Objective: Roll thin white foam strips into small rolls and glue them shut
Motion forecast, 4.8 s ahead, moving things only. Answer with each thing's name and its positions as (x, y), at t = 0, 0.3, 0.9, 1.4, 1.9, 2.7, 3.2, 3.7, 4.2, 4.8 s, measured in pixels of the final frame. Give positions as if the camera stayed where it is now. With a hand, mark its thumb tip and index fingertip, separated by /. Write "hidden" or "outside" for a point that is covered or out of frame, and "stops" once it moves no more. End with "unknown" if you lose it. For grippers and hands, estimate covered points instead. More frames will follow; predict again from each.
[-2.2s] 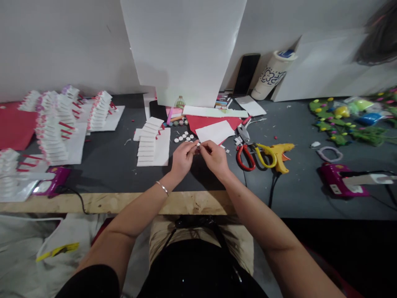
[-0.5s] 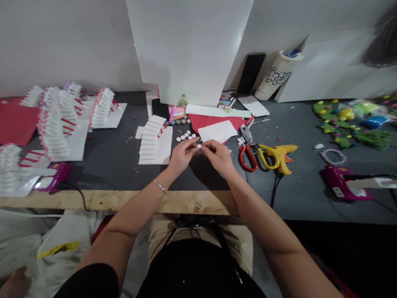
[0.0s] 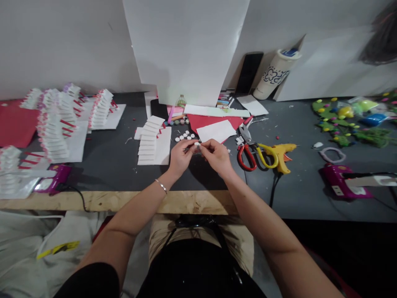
small white foam roll: (197, 144) (199, 144) (198, 145) (196, 143) (196, 147) (198, 147) (196, 146) (198, 148) (198, 149) (197, 153)
left hand: (197, 145)/(198, 143) (198, 146)/(200, 143) (198, 146)/(200, 144) (197, 145)/(198, 143) (200, 150)/(195, 148) (198, 150)/(201, 147) (197, 147)/(198, 145) (197, 149)/(200, 146) (198, 150)/(201, 148) (203, 156)/(198, 153)
right hand: (200, 147)/(201, 150) (202, 146)/(201, 149) (200, 146)/(202, 150) (199, 146)/(200, 149) (199, 148)/(197, 149) (199, 147)/(201, 149) (199, 147)/(202, 149) (199, 145)/(201, 153) (198, 148)/(203, 154) (198, 151)/(202, 158)

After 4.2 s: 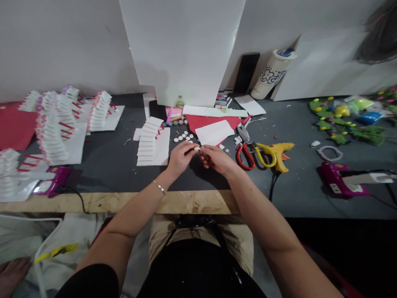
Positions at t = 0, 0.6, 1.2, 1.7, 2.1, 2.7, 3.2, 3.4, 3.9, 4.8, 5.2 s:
right hand: (197, 148)/(202, 154) (196, 152)/(201, 158) (198, 149)/(199, 145) (197, 150)/(196, 151) (198, 147)/(198, 148) (199, 146)/(202, 143) (201, 148)/(199, 146) (203, 147)/(199, 151) (202, 147)/(198, 150) (200, 147)/(196, 150) (199, 146)/(194, 150)

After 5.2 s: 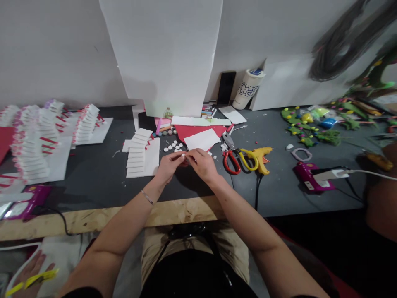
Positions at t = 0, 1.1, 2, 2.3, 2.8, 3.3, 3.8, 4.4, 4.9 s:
yellow hot glue gun: (261, 156) (261, 156) (230, 162) (208, 168) (206, 169) (205, 170) (206, 170) (209, 170) (213, 169)
left hand: (187, 157)/(187, 154) (180, 154)/(181, 150) (182, 156)/(183, 150) (184, 157)/(185, 151) stops
right hand: (188, 156)/(184, 159) (259, 170)/(259, 166) (221, 169)/(216, 167) (201, 178)/(200, 176) (198, 179)/(200, 180) (197, 180)/(202, 183) (198, 180)/(203, 183) (201, 180)/(201, 180) (203, 179)/(203, 179)

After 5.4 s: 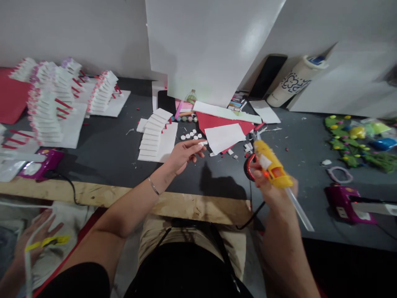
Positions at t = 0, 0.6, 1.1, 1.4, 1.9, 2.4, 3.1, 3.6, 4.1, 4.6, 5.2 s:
small white foam roll: (203, 143) (204, 147) (205, 148) (207, 150) (208, 150) (206, 150) (204, 150) (205, 149) (208, 152) (207, 152) (204, 150)
yellow hot glue gun: (259, 167) (278, 164) (282, 167) stops
left hand: (203, 146)/(206, 142) (206, 151)/(209, 146) (206, 152)/(208, 146) (208, 153)/(211, 148) (209, 154)/(211, 148) (210, 153)/(210, 148) (210, 154)/(206, 150) (210, 153)/(206, 149) (212, 157)/(207, 153) (212, 157)/(206, 154) (206, 153)/(206, 149)

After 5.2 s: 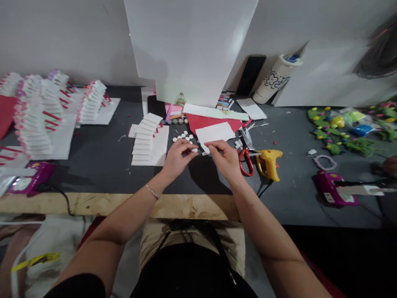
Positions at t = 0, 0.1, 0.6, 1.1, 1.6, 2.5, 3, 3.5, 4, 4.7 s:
small white foam roll: (195, 151) (193, 151) hidden hidden hidden hidden (178, 151) stops
left hand: (198, 153)/(197, 149) (195, 154)/(197, 150) (188, 154)/(192, 153) (191, 155)/(191, 156) (190, 156)/(192, 153) (181, 142)/(183, 143) (162, 130)/(166, 135) (157, 123)/(163, 133) (156, 121)/(162, 133) (130, 115)/(146, 130)
right hand: (210, 146)/(204, 146) (210, 146)/(204, 146) (210, 147)/(204, 147) (210, 147)/(204, 148) (206, 150)/(200, 151) (209, 149)/(203, 149) (208, 151)/(203, 150) (202, 152)/(201, 155) (179, 141)/(175, 141) (181, 129)/(178, 128)

